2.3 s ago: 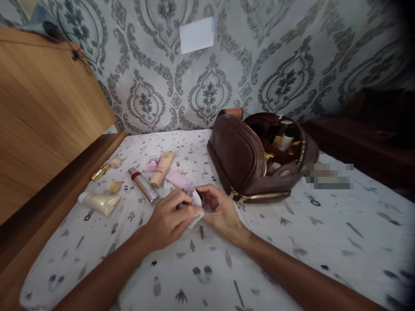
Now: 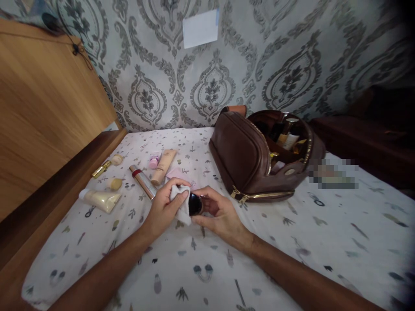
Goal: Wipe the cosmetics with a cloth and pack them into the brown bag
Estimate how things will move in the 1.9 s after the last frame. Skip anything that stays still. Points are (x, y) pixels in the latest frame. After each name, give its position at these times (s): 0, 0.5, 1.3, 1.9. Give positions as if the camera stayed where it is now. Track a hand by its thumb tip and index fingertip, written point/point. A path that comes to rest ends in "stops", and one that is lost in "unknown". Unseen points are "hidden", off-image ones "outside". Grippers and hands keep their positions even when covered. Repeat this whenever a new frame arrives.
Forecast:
white cloth: (182, 204) (178, 199) (191, 204) (189, 210)
round black-lidded jar: (195, 204) (198, 197) (200, 200) (202, 194)
left hand: (188, 189)/(189, 188) (180, 185)/(181, 183) (198, 207)/(196, 193) (191, 196)/(191, 193)
right hand: (188, 218)/(191, 198) (191, 209)/(200, 191) (201, 209)/(200, 195) (196, 203)/(205, 189)

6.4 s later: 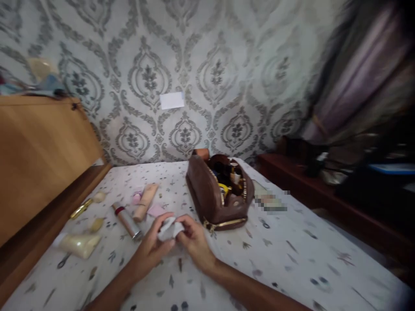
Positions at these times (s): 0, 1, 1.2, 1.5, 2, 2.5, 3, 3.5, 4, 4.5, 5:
white cloth: (170, 230) (164, 228) hidden hidden hidden hidden hidden hidden (147, 225) (159, 228) (160, 239)
shiny gold cosmetic tube: (81, 209) (81, 209) (81, 209) (81, 209) (81, 209) (81, 209) (80, 210) (101, 198) (165, 224) (169, 232) (170, 236)
small round yellow jar: (99, 198) (99, 198) (99, 198) (99, 198) (97, 197) (98, 213) (104, 212) stops
left hand: (173, 238)/(172, 216) (163, 234)/(169, 223) (165, 234)/(170, 228) (166, 235)/(164, 240) (171, 234)/(172, 234) (166, 237)/(169, 233) unknown
right hand: (175, 232)/(173, 226) (150, 228)/(152, 222) (100, 221)/(103, 222) (89, 218)/(90, 212) (94, 199)/(94, 198) (102, 217)/(98, 215) (86, 206)/(80, 207) (104, 199)/(104, 197) (167, 215)/(172, 219) (166, 236)/(169, 233) (168, 237)/(169, 241)

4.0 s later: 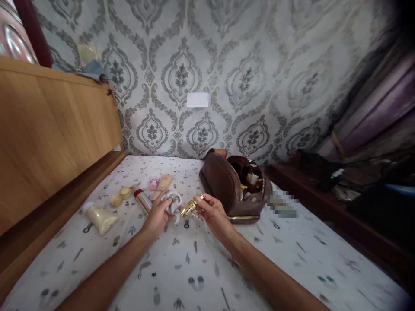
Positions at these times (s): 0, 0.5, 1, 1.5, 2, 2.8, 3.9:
white cloth: (173, 206) (183, 210) (186, 218) (182, 218) (182, 220) stops
shiny gold cosmetic tube: (191, 206) (194, 214) (195, 218) (188, 217) (188, 221) (191, 220) (192, 226)
left hand: (175, 198)/(175, 193) (189, 209)/(187, 206) (187, 207)/(188, 197) (186, 207)/(187, 204) (188, 208)/(186, 211) (187, 209)/(189, 205) (192, 212)/(190, 202)
right hand: (196, 197)/(197, 204) (194, 215)/(194, 215) (197, 216)/(194, 221) (188, 224)/(184, 218) (189, 229)/(190, 224) (192, 225)/(194, 222) (192, 223)/(189, 221)

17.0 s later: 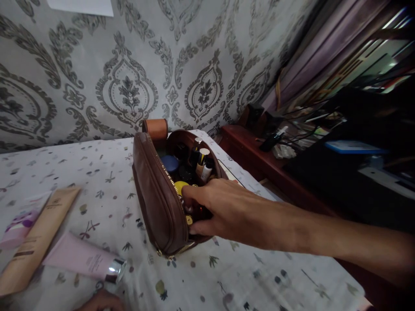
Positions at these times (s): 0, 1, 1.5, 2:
right hand: (193, 226)/(190, 214) (195, 232)/(198, 220) (205, 192)/(217, 205) outside

